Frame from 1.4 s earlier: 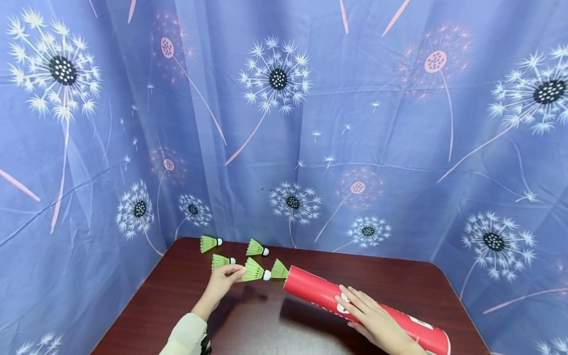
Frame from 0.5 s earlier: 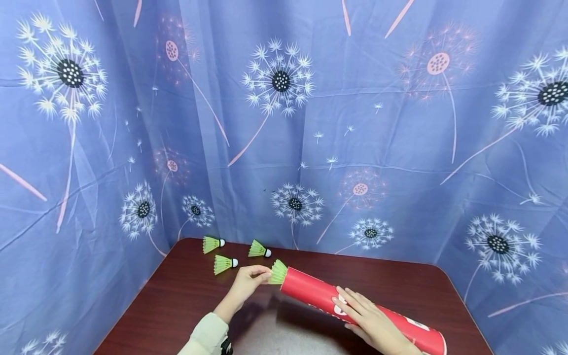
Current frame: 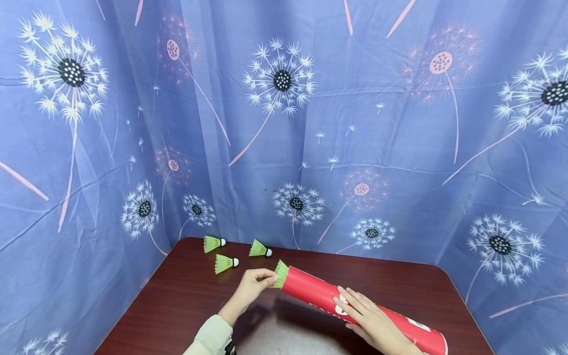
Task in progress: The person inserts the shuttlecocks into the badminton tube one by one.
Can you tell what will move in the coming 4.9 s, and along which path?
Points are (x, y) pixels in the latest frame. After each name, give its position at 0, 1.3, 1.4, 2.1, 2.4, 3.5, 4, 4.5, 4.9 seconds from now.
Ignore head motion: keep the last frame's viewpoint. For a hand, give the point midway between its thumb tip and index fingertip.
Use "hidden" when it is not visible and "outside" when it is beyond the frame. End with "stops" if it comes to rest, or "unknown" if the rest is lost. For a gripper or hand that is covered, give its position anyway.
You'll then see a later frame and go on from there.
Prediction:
left hand: (280, 279) (289, 285) (289, 285) (275, 275) (268, 268) (278, 277) (274, 274) stops

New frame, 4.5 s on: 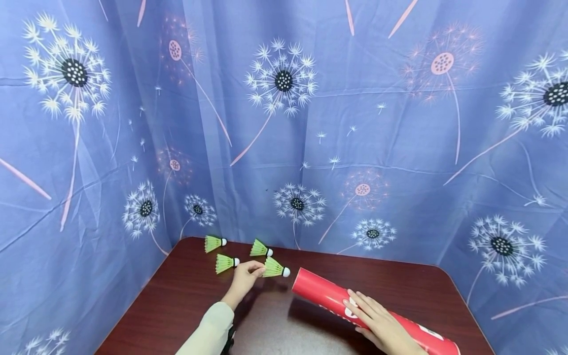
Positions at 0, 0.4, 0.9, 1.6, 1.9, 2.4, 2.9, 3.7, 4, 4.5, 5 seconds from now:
green shuttlecock: (276, 268) (280, 271) (287, 274) (288, 279) (288, 280) hidden hidden hidden hidden hidden hidden
left hand: (269, 269) (273, 271) (284, 278) (288, 283) (289, 285) (291, 286) (290, 288) (256, 270) (229, 260) (223, 264) (229, 271)

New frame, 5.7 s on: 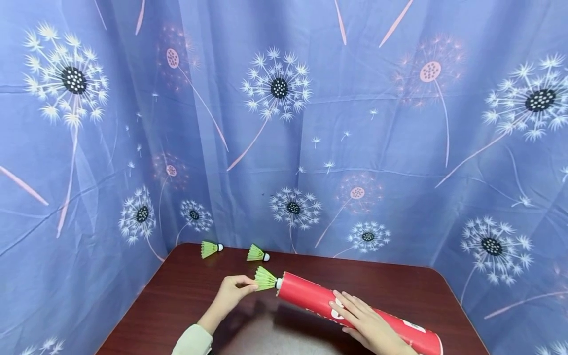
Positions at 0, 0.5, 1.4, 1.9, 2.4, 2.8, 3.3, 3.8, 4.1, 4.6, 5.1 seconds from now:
green shuttlecock: (267, 280) (277, 282) (277, 285) (279, 287) hidden hidden hidden hidden hidden hidden hidden
left hand: (260, 286) (274, 289) (276, 291) (281, 292) (281, 293) (279, 293) (266, 279) (232, 259) (217, 254) (207, 253) (207, 248)

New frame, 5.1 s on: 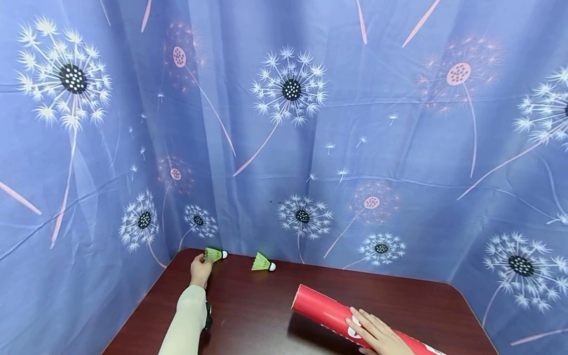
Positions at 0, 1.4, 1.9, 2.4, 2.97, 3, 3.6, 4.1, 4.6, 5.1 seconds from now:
green shuttlecock: (215, 254) (215, 273) (218, 277) (228, 275) (245, 273) (246, 273) (270, 287) (287, 294) (289, 296) (292, 298)
left hand: (211, 254) (209, 273) (210, 277) (219, 276) (235, 274) (237, 274) (259, 287) (281, 295) (283, 299) (288, 302)

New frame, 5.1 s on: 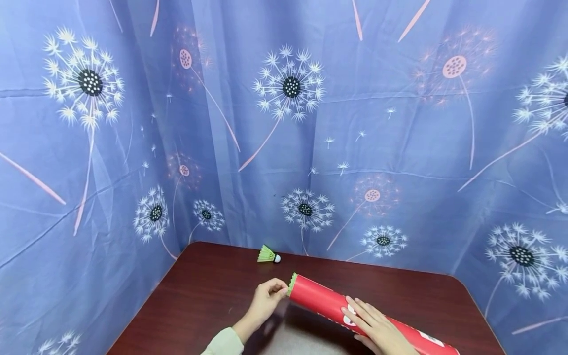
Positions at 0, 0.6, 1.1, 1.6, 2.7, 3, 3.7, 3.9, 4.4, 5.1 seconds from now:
red badminton tube: (370, 319) (370, 320) (371, 320) (372, 321) (378, 323) (380, 324) (378, 324) (378, 324) (377, 323) (377, 320)
left hand: (290, 290) (294, 294) (293, 290) (274, 274) (259, 254) (264, 255) (262, 265) stops

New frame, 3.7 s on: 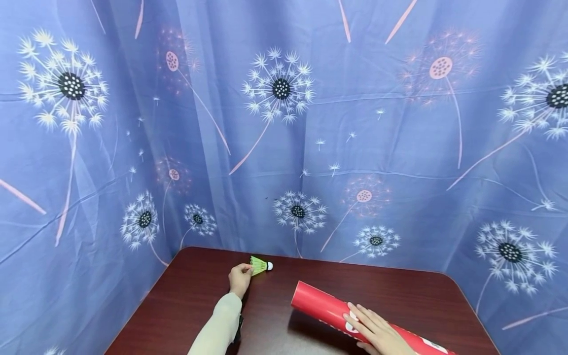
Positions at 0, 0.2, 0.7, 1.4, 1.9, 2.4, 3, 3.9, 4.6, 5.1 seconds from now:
green shuttlecock: (260, 265) (259, 266) (262, 266) (265, 268) (277, 277) (284, 283) (286, 285) (289, 286) hidden hidden
left hand: (255, 268) (254, 269) (256, 270) (257, 272) (268, 281) (280, 288) (283, 292) (289, 293) (293, 295) (291, 298)

